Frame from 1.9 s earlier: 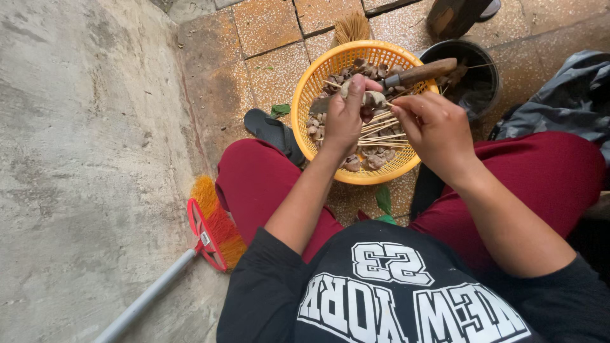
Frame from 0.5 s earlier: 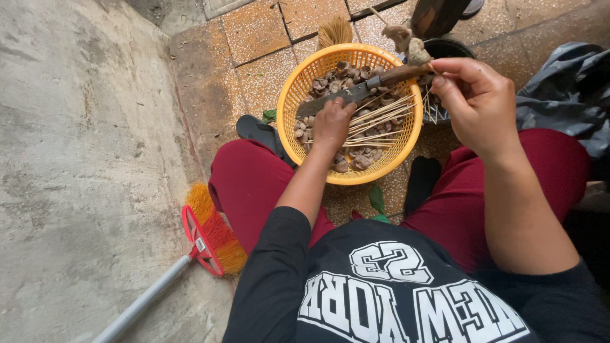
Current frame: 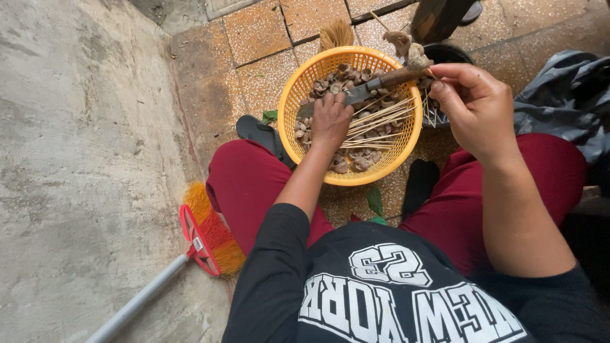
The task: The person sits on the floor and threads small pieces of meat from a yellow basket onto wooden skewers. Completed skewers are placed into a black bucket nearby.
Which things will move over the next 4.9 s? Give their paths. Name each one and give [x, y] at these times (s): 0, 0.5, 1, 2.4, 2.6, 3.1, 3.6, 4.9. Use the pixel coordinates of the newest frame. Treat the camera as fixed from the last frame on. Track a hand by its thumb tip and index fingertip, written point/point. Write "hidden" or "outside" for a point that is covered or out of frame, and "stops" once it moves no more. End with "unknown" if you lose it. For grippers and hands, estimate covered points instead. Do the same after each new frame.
wooden skewer with meat: [408, 49] [405, 53] [397, 57] [350, 93] [350, 96] [355, 94] [355, 95] [348, 103]
knife with wooden handle: [364, 91] [359, 87] [359, 71] [344, 85] stops
small dark meat piece: hidden hidden hidden [301, 70] [304, 69] [303, 66] [306, 67] [326, 79]
left hand: [344, 115]/[344, 116] [338, 109]/[346, 101] [320, 86]/[325, 78] [302, 75]/[291, 55] [303, 75]/[298, 60] [301, 71]/[298, 56] [305, 71]/[303, 56] [324, 83]/[319, 74]
right hand: [436, 82]/[433, 70] [434, 84]/[431, 73] [429, 89]/[426, 77] [385, 116]/[379, 103] [385, 118]/[380, 105] [391, 116]/[388, 105] [389, 118]/[386, 106] [382, 122]/[377, 112]

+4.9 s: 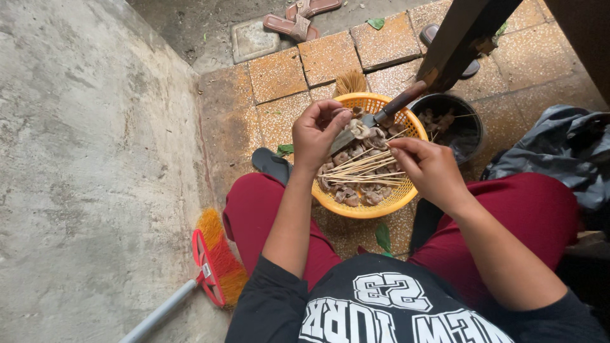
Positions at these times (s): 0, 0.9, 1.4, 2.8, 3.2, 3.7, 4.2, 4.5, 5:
wooden skewer with meat: [366, 134] [358, 134] [366, 133] [367, 135] [368, 127] [370, 133] [498, 63] [463, 128] [445, 121]
small dark meat piece: [347, 112] [324, 102] [331, 105] [346, 115] [342, 111] [352, 114] [485, 45] [452, 120] hidden
left hand: [346, 115]/[340, 108] [316, 103]/[312, 97] [328, 106]/[326, 93] [338, 114]/[341, 104] [330, 110]/[333, 103] [340, 110]/[344, 104] [340, 103]/[340, 93] [360, 131]/[359, 125] [346, 146]/[341, 141]
right hand: [397, 153]/[393, 144] [399, 158]/[395, 150] [403, 156]/[400, 145] [393, 161]/[383, 159] [400, 146]/[405, 140] [400, 151]/[392, 151] [512, 110]/[510, 104] [477, 146]/[481, 143] [388, 159]/[388, 153]

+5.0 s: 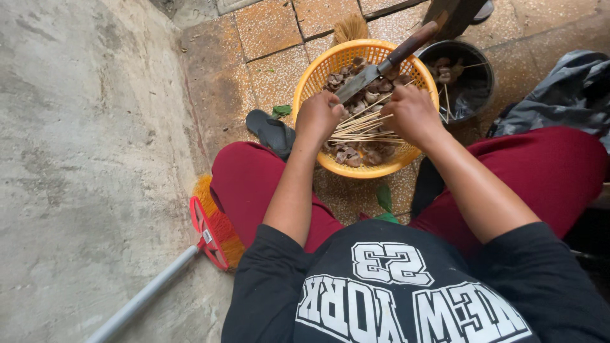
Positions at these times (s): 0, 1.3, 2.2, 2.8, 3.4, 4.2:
wooden skewer: [379, 103] [396, 88] [377, 95] [378, 94] [382, 97] [373, 94]
round grey meat piece: hidden [371, 121] [347, 74] [345, 68] [353, 72] [352, 65]
left hand: [340, 107]/[335, 102] [373, 129]/[376, 118] [340, 76]/[345, 59] [342, 73]/[341, 57] [354, 78]/[351, 58] [348, 72]/[345, 57]
right hand: [386, 120]/[385, 113] [424, 107]/[416, 92] [411, 127]/[403, 107] [411, 126]/[403, 108] [415, 130]/[404, 108] [396, 124]/[391, 107]

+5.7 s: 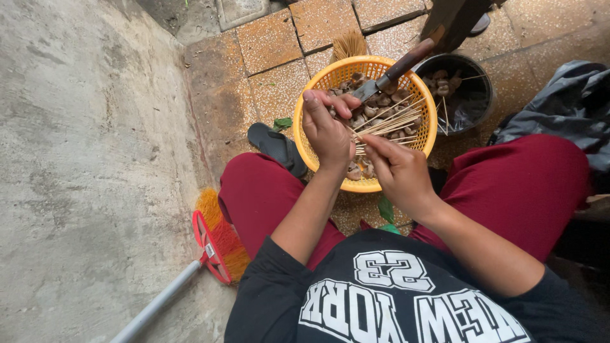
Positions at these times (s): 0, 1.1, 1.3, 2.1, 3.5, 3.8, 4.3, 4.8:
wooden skewer: [350, 129] [359, 124] [359, 126] [356, 126] [350, 106] [353, 102] [369, 101] [513, 53]
round grey meat piece: [331, 108] hidden hidden hidden [355, 113] [357, 107] [376, 110] [513, 58]
left hand: [306, 96]/[328, 103] [327, 90]/[346, 114] [330, 90]/[346, 115] [312, 89]/[335, 101] [365, 104]/[377, 130] [368, 95]/[397, 97] [392, 106]/[423, 113] [333, 164]/[335, 160]
right hand: [368, 150]/[363, 135] [380, 143]/[373, 130] [379, 143]/[373, 130] [371, 144]/[369, 132] [382, 143]/[372, 125] [380, 134]/[381, 123] [396, 126]/[391, 133] [509, 87]/[505, 84]

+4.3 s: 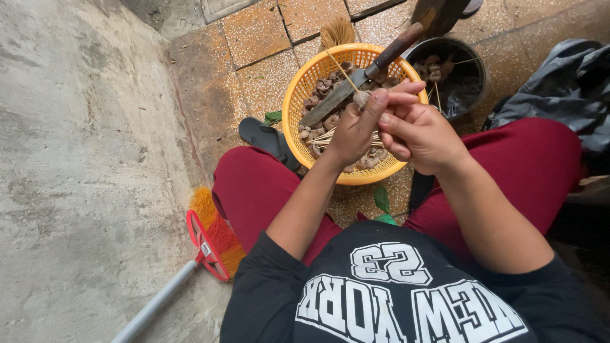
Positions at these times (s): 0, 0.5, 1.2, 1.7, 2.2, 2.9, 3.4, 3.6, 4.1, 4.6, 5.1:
wooden skewer: [356, 90] [503, 33] [525, 33] [501, 53] [443, 54] [378, 94] [387, 91] [387, 91] [386, 100] [388, 109] [384, 113]
round grey meat piece: [363, 99] [502, 38] [524, 44] [500, 56] [452, 67] [394, 99] [398, 97] [401, 97] [401, 105] [405, 116] [400, 117]
flat pale meat piece: hidden hidden hidden hidden [352, 92] [340, 73] [355, 81] [358, 80] [361, 92] [362, 103] [373, 110]
left hand: [380, 94]/[412, 100] [326, 156]/[328, 151] [330, 125]/[333, 120] [357, 106]/[361, 102] [365, 89]/[359, 88] [339, 77]/[331, 66] [357, 85]/[356, 74] [361, 85]/[361, 73] [354, 88]/[356, 83] [349, 100]/[358, 90] [367, 115]/[375, 104]
right hand: [385, 115]/[381, 123] [500, 69]/[496, 66] [519, 74]/[514, 76] [502, 78]/[498, 74] [461, 91]/[461, 82] [409, 113]/[411, 106] [415, 110]/[416, 103] [416, 110]/[417, 104] [420, 117]/[422, 110] [428, 124]/[424, 116] [421, 127]/[417, 119]

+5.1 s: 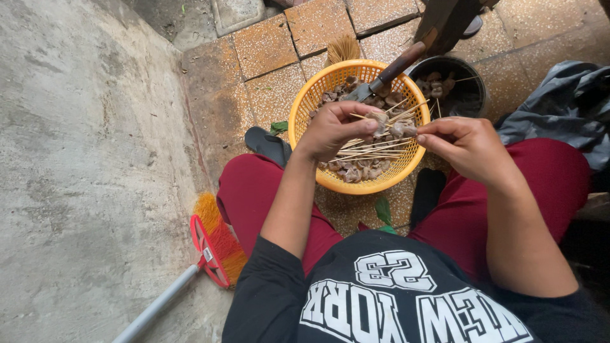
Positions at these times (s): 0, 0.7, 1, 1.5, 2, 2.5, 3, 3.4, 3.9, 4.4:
wooden skewer: [388, 125] [380, 116] [441, 70] [449, 72] [402, 101] [377, 107] [372, 113] [373, 115] [363, 117] [360, 113]
round grey meat piece: [403, 130] [393, 128] [451, 83] [461, 86] [416, 108] [390, 114] [388, 121] [388, 122] [375, 125] [370, 119]
flat pale meat piece: [377, 122] [373, 108] [433, 57] [439, 58] [389, 94] [367, 100] [362, 106] [362, 108] [354, 109] [348, 104]
small grey meat piece: hidden hidden hidden hidden [350, 94] [339, 87] [327, 84] [329, 83] [328, 83] [324, 82]
left hand: [371, 126]/[379, 116] [373, 118]/[370, 83] [361, 102]/[358, 86] [350, 124]/[352, 110] [349, 98]/[348, 87] [336, 96]/[340, 74] [329, 86]/[325, 76] [334, 86]/[331, 67] [335, 84]/[330, 68] [323, 81]/[320, 69]
right hand: [423, 139]/[419, 132] [410, 138]/[405, 133] [463, 104]/[463, 98] [470, 108]/[473, 102] [437, 124]/[436, 115] [409, 130]/[406, 120] [406, 136]/[404, 125] [406, 139]/[403, 128] [393, 145]/[391, 135] [385, 139]/[391, 134]

